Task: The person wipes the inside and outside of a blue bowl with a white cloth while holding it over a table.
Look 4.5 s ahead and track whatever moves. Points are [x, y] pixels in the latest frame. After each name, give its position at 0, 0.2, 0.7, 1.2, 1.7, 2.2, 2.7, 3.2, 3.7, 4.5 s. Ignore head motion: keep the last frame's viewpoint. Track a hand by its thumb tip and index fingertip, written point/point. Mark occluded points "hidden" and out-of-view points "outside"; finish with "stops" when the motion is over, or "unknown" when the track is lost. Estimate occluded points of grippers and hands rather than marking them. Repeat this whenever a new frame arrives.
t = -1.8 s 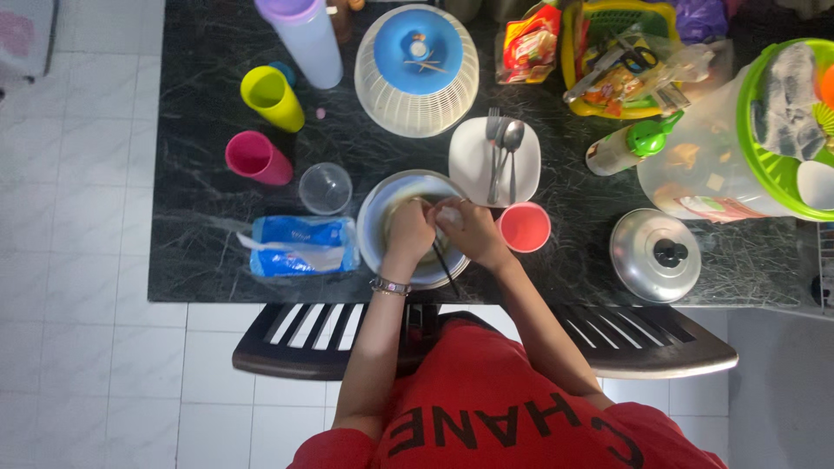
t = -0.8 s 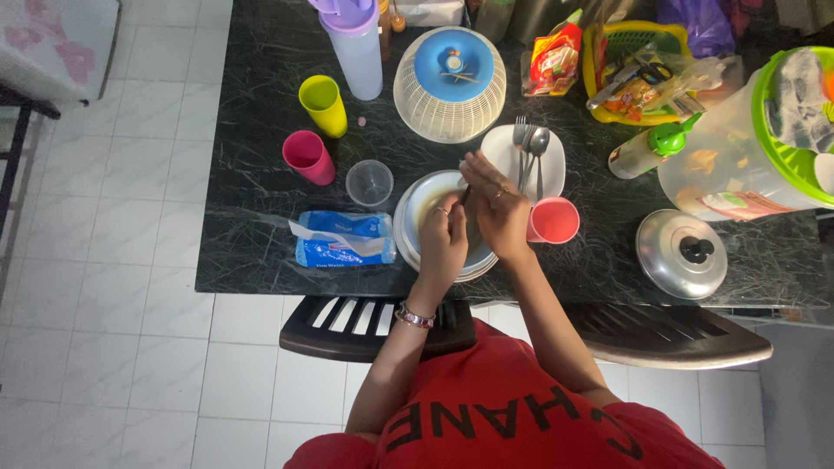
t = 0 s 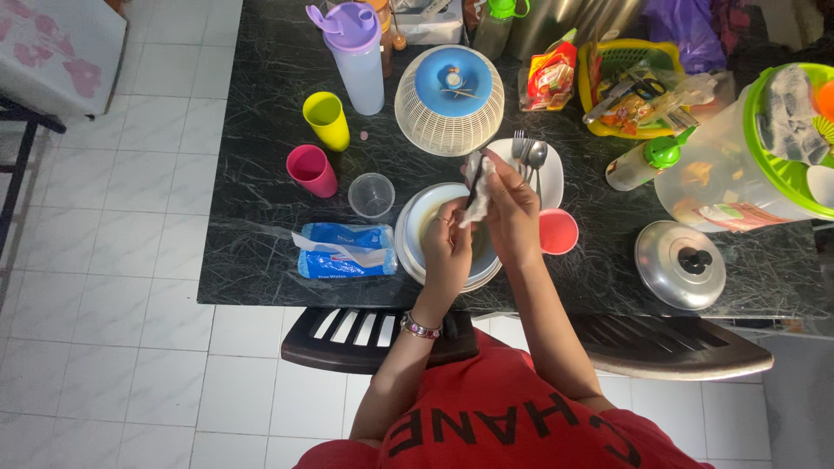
light blue bowl: [443, 227] [443, 227] [443, 227] [443, 227] [443, 227] [443, 227] [443, 227] [443, 227] [443, 227] [488, 226]
crumpled white wiping cloth: [478, 191] [470, 201] [476, 203] [474, 209] [475, 209] [474, 207] [500, 204] [461, 193] [453, 190] [500, 203]
thin black straw: [473, 185] [467, 194] [467, 192] [467, 189] [455, 169] [446, 169] [444, 185] [448, 175] [437, 184] [365, 180]
left hand: [466, 217]/[468, 204] [477, 225]/[479, 222] [465, 184]/[464, 176] [464, 177]/[461, 170] [472, 182]/[456, 181] [464, 170]/[443, 180] [432, 165]/[415, 178] [449, 181]/[444, 166] [439, 189]/[435, 173] [457, 205]/[448, 192]
right hand: [495, 177]/[485, 155] [475, 191]/[469, 169] [470, 201]/[471, 181] [471, 208]/[477, 191] [473, 210]/[477, 194] [469, 207]/[473, 196] [496, 198]/[495, 185] [461, 191]/[458, 169] [449, 192]/[446, 178] [503, 209]/[497, 196]

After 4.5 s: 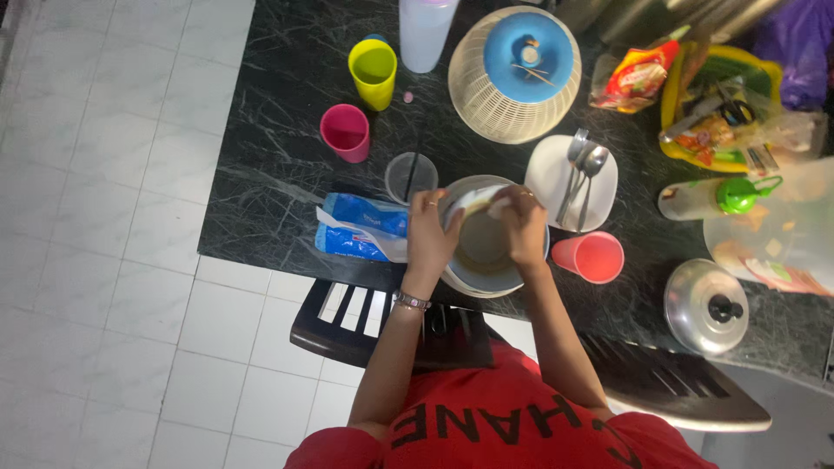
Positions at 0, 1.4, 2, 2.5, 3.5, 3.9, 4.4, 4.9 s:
light blue bowl: [487, 234] [474, 205] [467, 207] [444, 200] [430, 202] [454, 195] [467, 192] [449, 188]
crumpled white wiping cloth: [499, 206] [469, 196] [481, 182] [469, 188] [438, 203] [446, 196] [456, 188] [465, 180]
left hand: [455, 208]/[446, 194] [456, 211]/[440, 205] [429, 217]/[429, 191] [424, 226]/[420, 189] [415, 226]/[401, 178] [426, 226]/[423, 179] [414, 214]/[431, 187] [396, 204]/[404, 178]
right hand: [502, 211]/[496, 199] [468, 208]/[482, 175] [482, 182]/[479, 171] [436, 235]/[434, 211] [448, 252]/[443, 204] [454, 246]/[430, 203] [464, 241]/[431, 215] [460, 232]/[468, 186]

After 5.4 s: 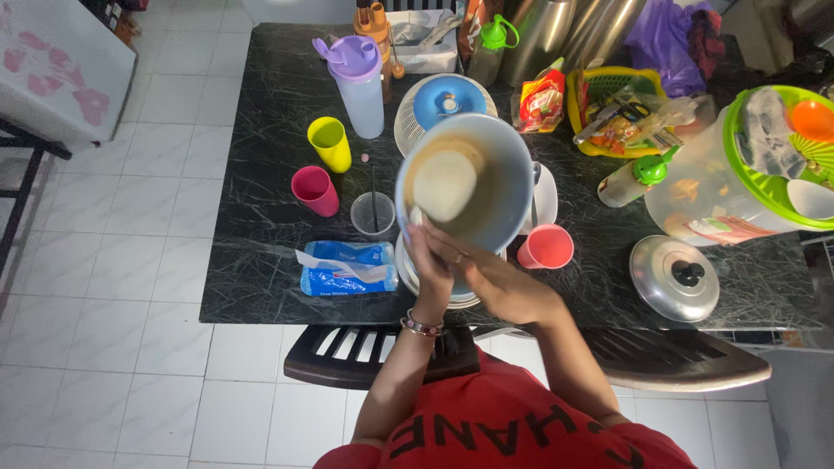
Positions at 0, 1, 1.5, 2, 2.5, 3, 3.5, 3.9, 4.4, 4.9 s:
light blue bowl: [464, 184] [483, 191] [496, 199] [501, 204] [480, 195] [495, 199] [497, 197] [475, 193] stops
crumpled white wiping cloth: [417, 216] [448, 177] [465, 156] [444, 154] [488, 192] [496, 160] [461, 168] [448, 218] [447, 215] [463, 209]
left hand: [410, 225]/[425, 199] [431, 249]/[424, 200] [436, 234]/[443, 197] [439, 238]/[443, 198] [431, 231]/[428, 200] [438, 231]/[442, 197] [436, 235]/[440, 203] [422, 226]/[425, 197] [415, 223]/[414, 197] [421, 229]/[422, 200]
right hand: [471, 261]/[432, 231] [488, 237]/[445, 218] [468, 235]/[449, 170] [446, 236]/[439, 170] [465, 235]/[488, 190] [460, 217]/[480, 170] [456, 229]/[440, 187] [453, 258]/[437, 228] [459, 256]/[451, 232] [471, 246]/[458, 222]

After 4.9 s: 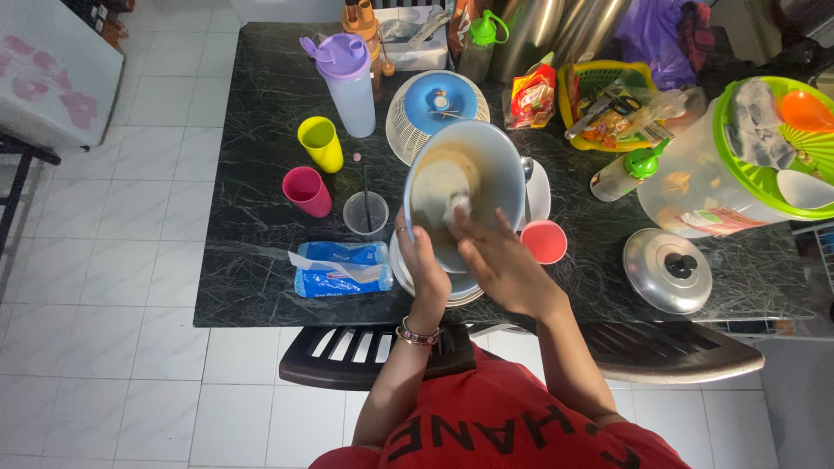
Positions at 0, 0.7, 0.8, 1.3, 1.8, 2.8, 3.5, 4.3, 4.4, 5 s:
light blue bowl: [465, 193] [482, 196] [488, 198] [461, 192] [461, 191] [482, 201] [457, 195] [456, 200] [456, 199] [464, 200]
crumpled white wiping cloth: [457, 207] [439, 179] [472, 155] [430, 225] [485, 153] [465, 157] [413, 220] [417, 223] stops
left hand: [415, 228]/[416, 198] [425, 232]/[427, 198] [434, 236]/[436, 198] [415, 235]/[410, 197] [415, 237]/[401, 194] [434, 239]/[425, 199] [407, 237]/[404, 208] [402, 232]/[405, 199] [404, 231]/[408, 198] [414, 230]/[418, 201]
right hand: [467, 245]/[453, 221] [443, 242]/[425, 207] [454, 224]/[452, 172] [449, 268]/[439, 238] [472, 216]/[475, 169] [443, 221]/[454, 165] [439, 252]/[414, 232] stops

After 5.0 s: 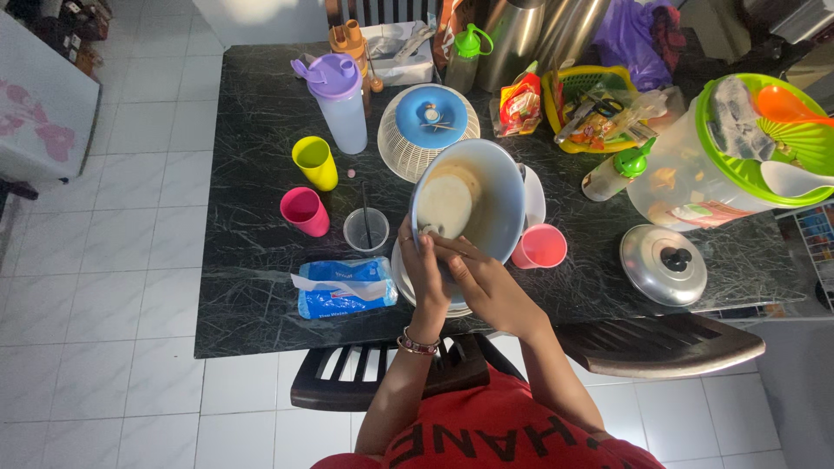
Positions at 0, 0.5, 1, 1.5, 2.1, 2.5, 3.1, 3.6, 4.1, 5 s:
light blue bowl: [468, 208] [475, 209] [478, 212] [473, 213] [469, 206] [468, 205] [471, 205] [472, 208] [472, 204] [489, 211]
crumpled white wiping cloth: [429, 232] [480, 188] [437, 218] [481, 209] [474, 212] [472, 214] [476, 194] [459, 238] [471, 186] [489, 163]
left hand: [422, 240]/[421, 212] [430, 238]/[425, 209] [430, 243]/[426, 215] [428, 240]/[424, 211] [427, 231]/[419, 205] [426, 231]/[422, 206] [427, 231]/[425, 207] [430, 234]/[421, 206] [430, 234]/[421, 205] [445, 244]/[440, 204]
right hand: [450, 258]/[428, 240] [463, 228]/[468, 189] [456, 260]/[430, 235] [471, 239]/[475, 212] [473, 230]/[466, 224] [472, 233]/[465, 223] [471, 233]/[466, 208] [466, 250]/[452, 243] [457, 233]/[461, 191] [460, 217]/[478, 168]

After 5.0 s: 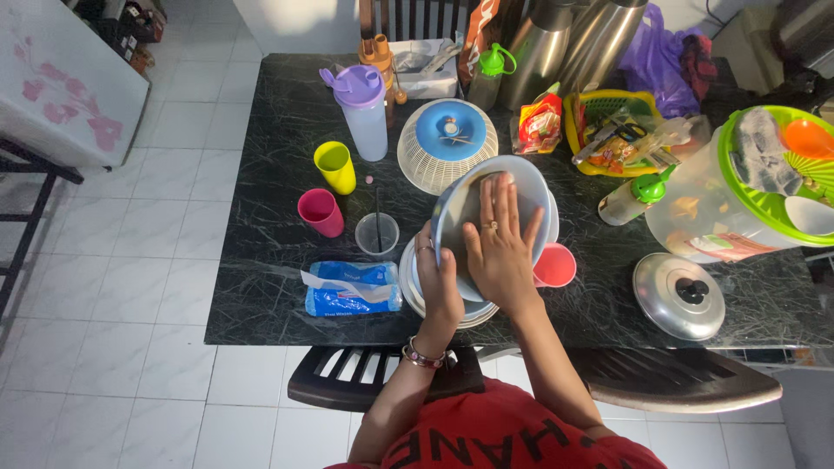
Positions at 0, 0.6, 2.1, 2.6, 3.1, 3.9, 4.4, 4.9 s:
light blue bowl: [491, 224] [479, 217] [453, 214] [463, 215] [466, 223] [500, 229] [492, 230] [479, 222]
crumpled white wiping cloth: [496, 177] hidden hidden hidden hidden [489, 223] [479, 216] [469, 185]
left hand: [444, 253]/[445, 214] [426, 247]/[427, 220] [399, 250]/[407, 225] [408, 254]/[419, 223] [414, 257]/[412, 220] [447, 261]/[444, 224] [435, 261]/[429, 228] [426, 260]/[425, 223]
right hand: [464, 228]/[485, 182] [446, 245]/[422, 228] [459, 287]/[443, 252] [454, 301]/[425, 258] [492, 280]/[461, 246] [469, 211]/[472, 195] [468, 207]/[469, 194] [467, 197]/[464, 187]

